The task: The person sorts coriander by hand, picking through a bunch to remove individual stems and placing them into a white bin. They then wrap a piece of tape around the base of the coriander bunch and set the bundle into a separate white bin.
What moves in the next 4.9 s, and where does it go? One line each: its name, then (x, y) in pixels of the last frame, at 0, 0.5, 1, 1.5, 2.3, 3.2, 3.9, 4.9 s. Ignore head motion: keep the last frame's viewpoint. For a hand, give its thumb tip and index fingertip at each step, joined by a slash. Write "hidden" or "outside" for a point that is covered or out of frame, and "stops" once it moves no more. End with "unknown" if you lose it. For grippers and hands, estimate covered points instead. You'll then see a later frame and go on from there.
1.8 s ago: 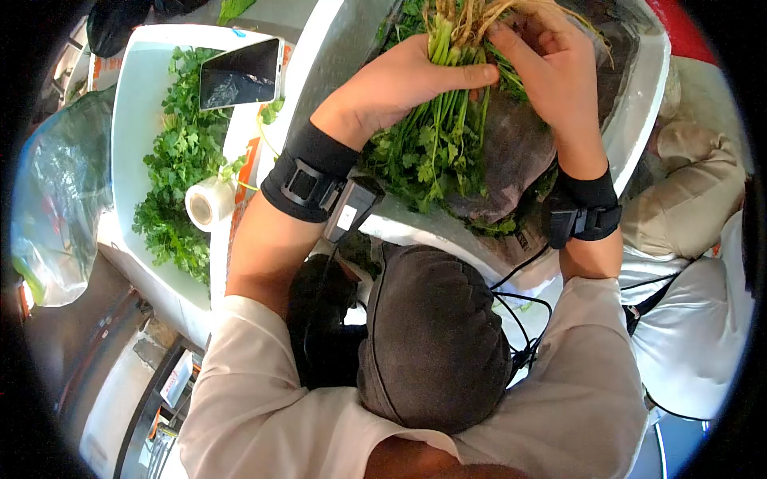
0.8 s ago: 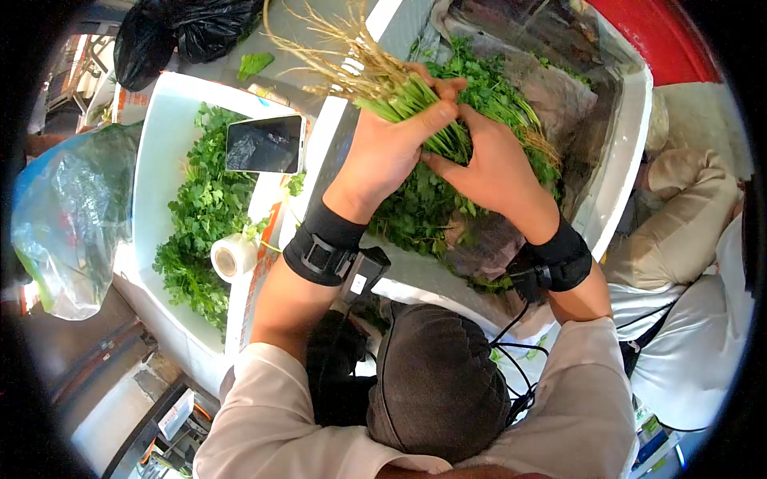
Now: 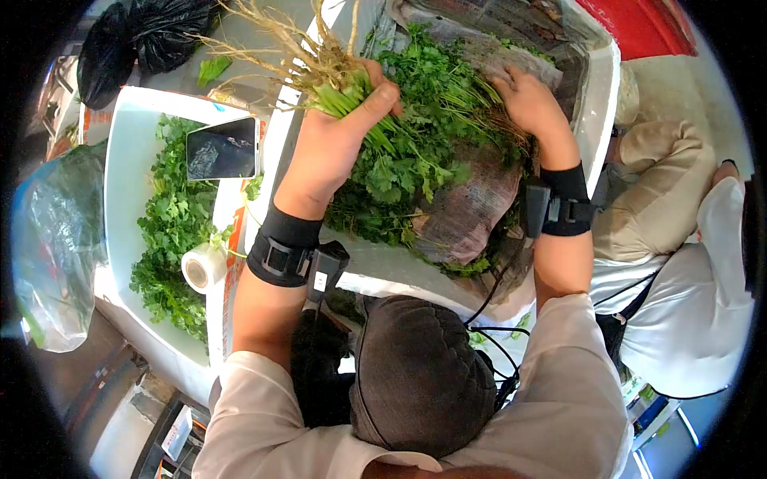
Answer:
bunch of coriander with roots: (369, 120) (365, 117) (367, 112) (372, 115) (378, 113) (345, 107) (329, 103) (372, 120)
single coriander stem: hidden (477, 90) (488, 37) (468, 35) (446, 103) hidden hidden hidden
left hand: (388, 87)/(382, 80) (398, 102)/(386, 88) (406, 111)/(397, 72) (404, 103)/(403, 53) (403, 101)/(398, 84) (353, 69)/(357, 70) (325, 65)/(329, 71) (391, 88)/(396, 87)
right hand: (490, 77)/(505, 67) (498, 96)/(501, 91) (516, 37)/(527, 30) (503, 38)/(509, 25) (453, 75)/(478, 7) (425, 141)/(418, 110) (496, 80)/(495, 62) (426, 99)/(423, 82)

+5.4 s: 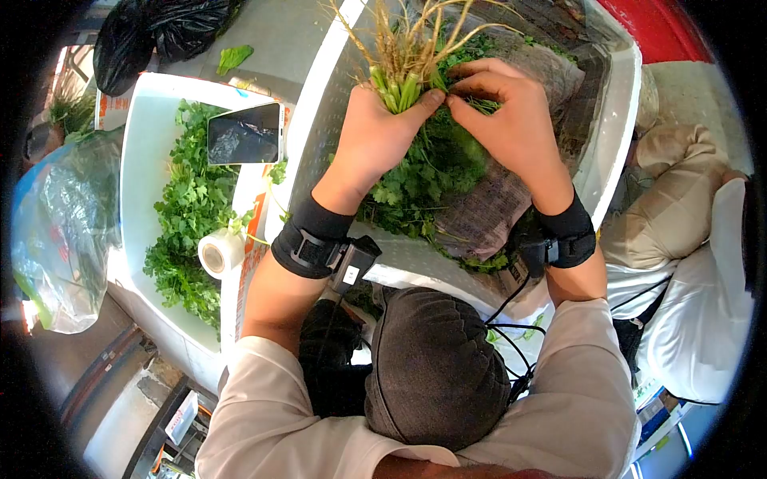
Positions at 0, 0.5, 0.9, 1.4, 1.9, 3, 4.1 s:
bunch of coriander with roots: (407, 110) (409, 110) (413, 112) (405, 106) (421, 122) (406, 109) (370, 99)
left hand: (438, 91)/(434, 78) (438, 95)/(435, 77) (443, 93)/(438, 79) (436, 80)/(434, 73) (450, 113)/(451, 101) (433, 84)/(440, 74) (387, 56)/(390, 39)
right hand: (456, 96)/(461, 80) (454, 96)/(455, 75) (462, 97)/(460, 78) (462, 96)/(461, 80) (495, 72)/(488, 52) (461, 107)/(455, 90) (479, 83)/(451, 74)

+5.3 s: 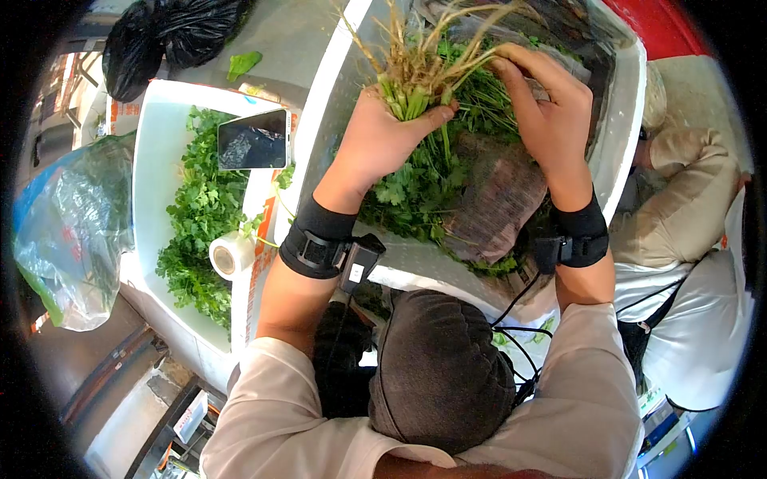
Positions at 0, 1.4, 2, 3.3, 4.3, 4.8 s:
bunch of coriander with roots: (416, 114) (392, 108) (388, 106) (381, 100) (389, 104) (387, 109)
left hand: (446, 107)/(443, 87) (403, 68)/(406, 47) (410, 74)/(402, 55) (411, 73)/(409, 52) (424, 78)/(412, 48) (383, 77)/(380, 44)
right hand: (499, 61)/(499, 45) (458, 113)/(438, 95) (462, 98)/(447, 82) (484, 74)/(474, 71) (437, 118)/(430, 93) (471, 81)/(463, 59)

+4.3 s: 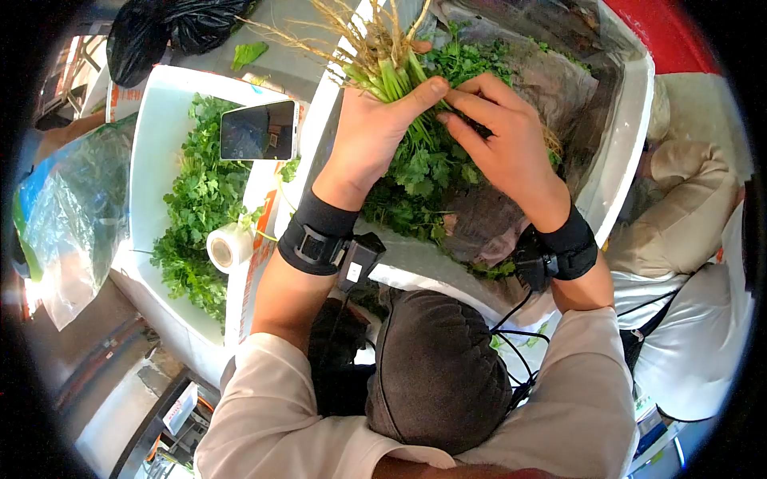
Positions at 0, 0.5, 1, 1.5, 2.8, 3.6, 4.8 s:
bunch of coriander with roots: (401, 102) (400, 107) (408, 110) (416, 112) (405, 112) (417, 101) (95, 377)
left hand: (439, 78)/(428, 46) (398, 74)/(397, 40) (415, 90)/(416, 63) (426, 80)/(444, 36) (402, 74)/(405, 65) (439, 80)/(443, 58) (58, 376)/(55, 349)
right hand: (449, 118)/(444, 93) (485, 84)/(479, 62) (452, 122)/(457, 89) (500, 68)/(500, 41) (509, 86)/(499, 62) (431, 144)/(439, 99) (353, 233)/(322, 182)

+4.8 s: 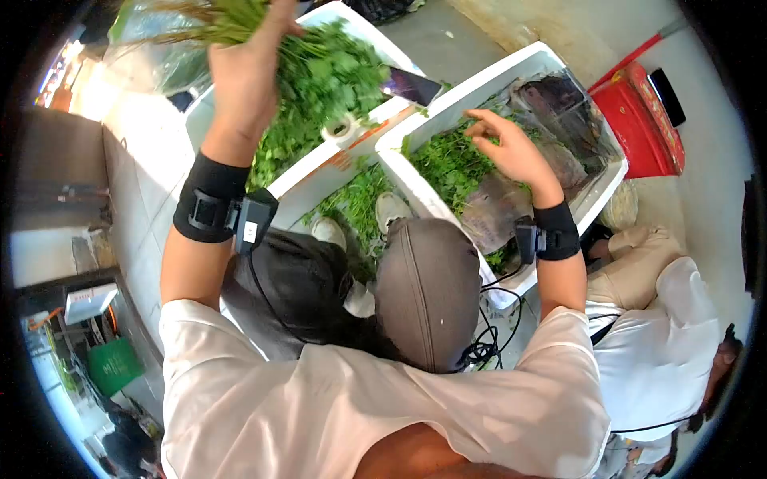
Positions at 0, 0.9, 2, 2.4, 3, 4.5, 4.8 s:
bunch of coriander with roots: (273, 48) (248, 146) (234, 146) (232, 150) (249, 149) (269, 139) (274, 131)
roll of clear tape: (340, 128) (321, 119) (321, 132) (314, 128) (284, 137) (331, 106) (320, 106)
left hand: outside/(282, 1) (269, 124)/(268, 113) (249, 122)/(254, 121) (240, 111)/(252, 120) (231, 89)/(267, 86) (249, 130)/(262, 80) (257, 120)/(263, 77)
right hand: (474, 135)/(469, 113) (317, 132)/(320, 114) (292, 123)/(324, 123) (277, 125)/(283, 106) (243, 146)/(254, 126) (272, 130)/(311, 94) (272, 126)/(297, 96)

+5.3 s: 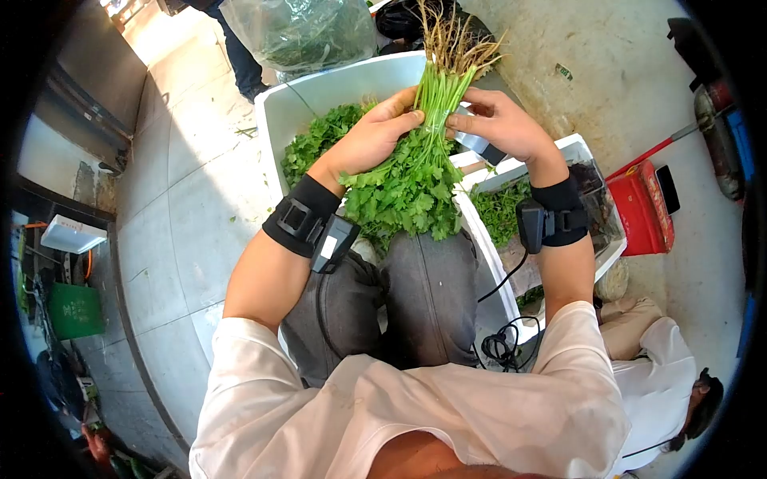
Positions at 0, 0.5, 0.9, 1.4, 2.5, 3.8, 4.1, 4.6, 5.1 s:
bunch of coriander with roots: (429, 129) (437, 116) (435, 114) (431, 125) (421, 110) (422, 113) (421, 109) (423, 114) (427, 112)
roll of clear tape: (470, 132) (474, 124) (467, 122) (469, 119) (465, 84) (469, 79) (466, 72) (468, 77) (473, 75)
left hand: (421, 110)/(434, 84) (425, 103)/(424, 70) (422, 95)/(421, 81) (431, 106)/(427, 83) (421, 101)/(422, 72) (429, 103)/(434, 77) (424, 98)/(429, 69) (419, 96)/(432, 75) (430, 96)/(437, 71)
right hand: (448, 118)/(439, 110) (453, 119)/(452, 95) (446, 107)/(450, 88) (447, 112)/(449, 88) (434, 96)/(448, 59) (440, 99)/(453, 57) (438, 92)/(457, 47) (445, 97)/(453, 52) (445, 93)/(459, 52)

